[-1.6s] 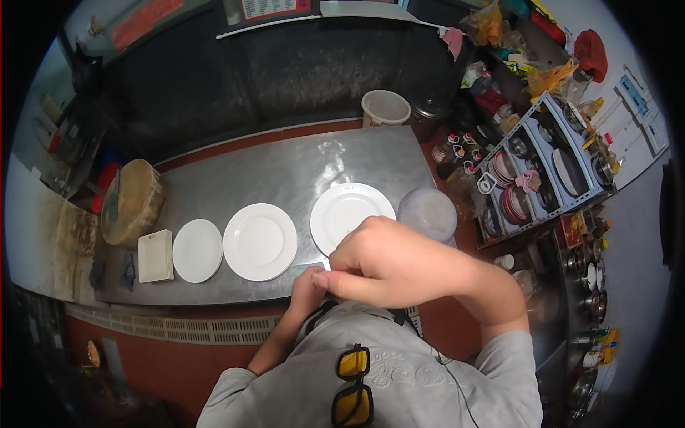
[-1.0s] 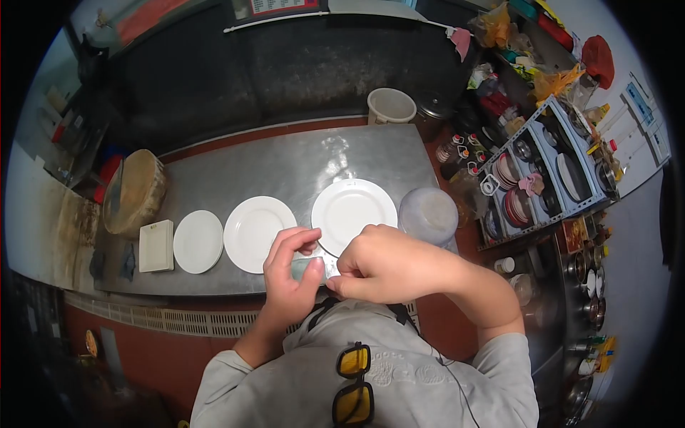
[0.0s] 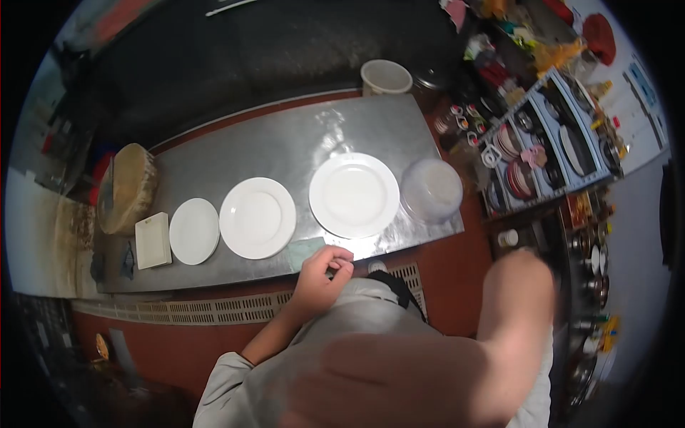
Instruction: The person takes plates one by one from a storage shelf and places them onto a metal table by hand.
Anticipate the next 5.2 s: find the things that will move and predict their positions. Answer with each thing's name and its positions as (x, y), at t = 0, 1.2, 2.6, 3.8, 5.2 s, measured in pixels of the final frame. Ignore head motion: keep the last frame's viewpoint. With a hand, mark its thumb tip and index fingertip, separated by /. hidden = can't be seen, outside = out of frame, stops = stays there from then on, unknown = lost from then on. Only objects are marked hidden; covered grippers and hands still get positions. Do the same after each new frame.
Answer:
left hand: (348, 265)/(349, 257) (354, 274)/(354, 264) (509, 327)/(510, 322) (539, 236)/(532, 236) (566, 157)/(563, 155)
right hand: (320, 417)/(343, 416) (352, 420)/(374, 417) (540, 318)/(544, 323) (554, 248)/(554, 259) (579, 168)/(576, 168)

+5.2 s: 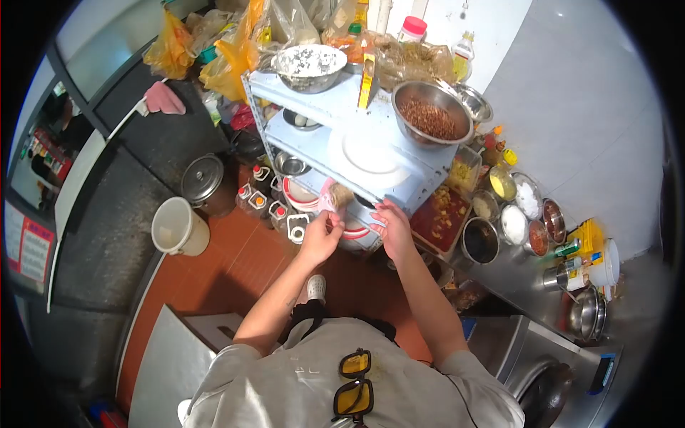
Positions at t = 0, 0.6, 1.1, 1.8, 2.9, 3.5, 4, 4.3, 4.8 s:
large white round plate: (372, 150) (367, 156) (368, 158) (339, 195) (259, 424) outside outside outside outside
left hand: (341, 224)/(337, 221) (343, 154)/(326, 150) (338, 158)/(329, 151) (317, 227)/(306, 215) outside outside outside outside outside
right hand: (382, 208)/(383, 199) (392, 189)/(383, 185) (381, 184)/(377, 187) (369, 232)/(368, 233) (301, 418)/(298, 416) outside outside outside outside

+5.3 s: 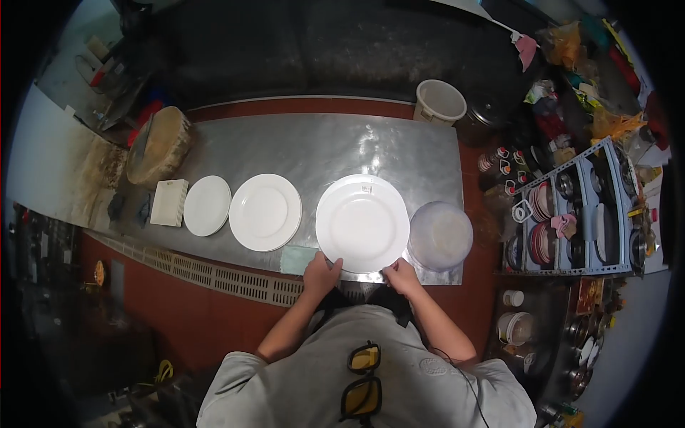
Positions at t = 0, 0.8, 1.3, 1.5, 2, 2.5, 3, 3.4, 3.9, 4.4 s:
large white round plate: (362, 227) (361, 217) (361, 210) stops
left hand: (342, 263)/(327, 262) (333, 249)/(322, 247) (334, 250)/(324, 250) (333, 251)/(323, 250) (333, 250)/(324, 249) (358, 264)/(347, 265) (466, 340)/(460, 336) (493, 347)/(485, 345) (526, 333)/(522, 330) (554, 290)/(548, 291)
right hand: (384, 270)/(391, 270) (378, 266)/(388, 259) (383, 266)/(390, 256) (380, 272)/(388, 265) (391, 292)/(396, 286) (431, 323)/(434, 315) (473, 364)/(478, 356) (484, 372)/(486, 366) (514, 362)/(517, 355) (560, 309)/(560, 304)

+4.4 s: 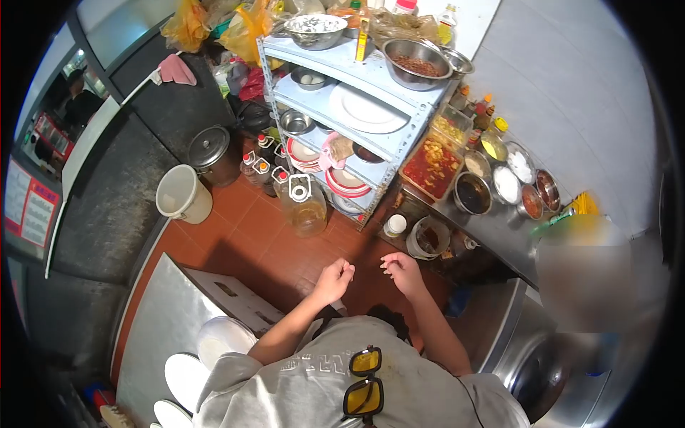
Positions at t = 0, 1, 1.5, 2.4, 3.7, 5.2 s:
large white round plate: (369, 107) (369, 107) (369, 107) (366, 107) (210, 286) outside
left hand: (352, 268)/(348, 275) (327, 158)/(324, 159) (345, 128)/(340, 128) (349, 108)/(348, 106) (249, 315)/(237, 318) outside
right hand: (388, 264)/(383, 260) (373, 140)/(373, 134) (379, 132)/(371, 129) (374, 120)/(373, 123) (258, 282)/(254, 281) outside

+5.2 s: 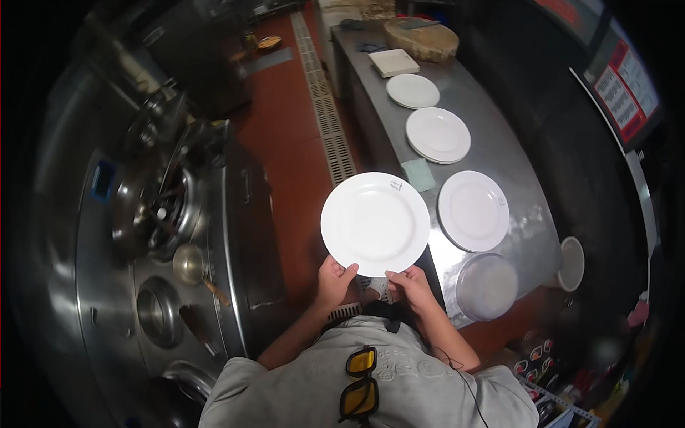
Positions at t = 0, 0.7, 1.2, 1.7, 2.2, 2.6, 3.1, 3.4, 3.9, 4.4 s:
large white round plate: (375, 224) (455, 209) (465, 212) (471, 211) (475, 211) stops
left hand: (355, 264)/(350, 252) (433, 224)/(432, 217) (435, 216)/(432, 216) (438, 214)/(432, 215) (440, 213)/(438, 211) (436, 207)/(447, 200) (436, 206)/(445, 201) (436, 207)/(441, 206) (436, 245)/(439, 246) (415, 322)/(416, 320)
right hand: (388, 274)/(388, 272) (448, 249)/(446, 249) (451, 243)/(448, 248) (449, 242)/(448, 252) (453, 239)/(454, 248) (452, 239)/(456, 249) (452, 236)/(454, 245) (447, 244)/(450, 248) (439, 278)/(440, 280) (406, 348)/(409, 347)

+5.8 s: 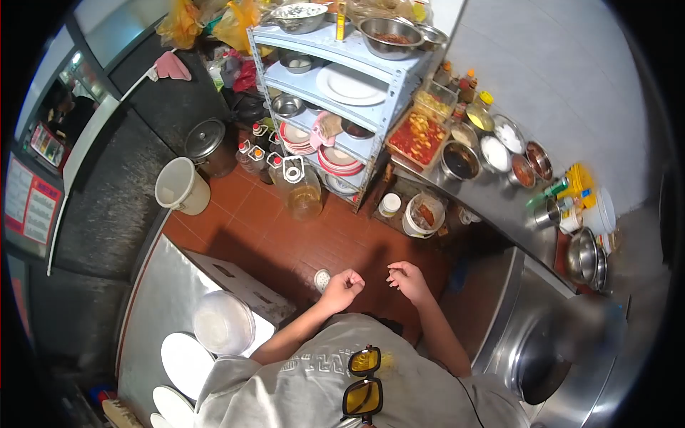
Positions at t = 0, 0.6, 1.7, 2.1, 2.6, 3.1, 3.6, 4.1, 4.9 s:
large white round plate: (352, 85) (352, 85) (347, 89) (346, 83) (275, 112) (234, 302) (282, 411) outside (210, 399)
left hand: (362, 284)/(360, 285) (328, 206)/(324, 212) (330, 87)/(322, 93) (326, 84)/(319, 87) (270, 140)/(263, 146) (271, 328)/(268, 335) (319, 412)/(320, 415) outside (231, 420)/(232, 423)
right hand: (392, 273)/(389, 268) (358, 182)/(354, 181) (359, 99)/(354, 102) (353, 99)/(354, 101) (305, 135)/(304, 133) (284, 289)/(282, 288) (308, 381)/(309, 379) (276, 416)/(278, 416) (233, 397)/(238, 397)

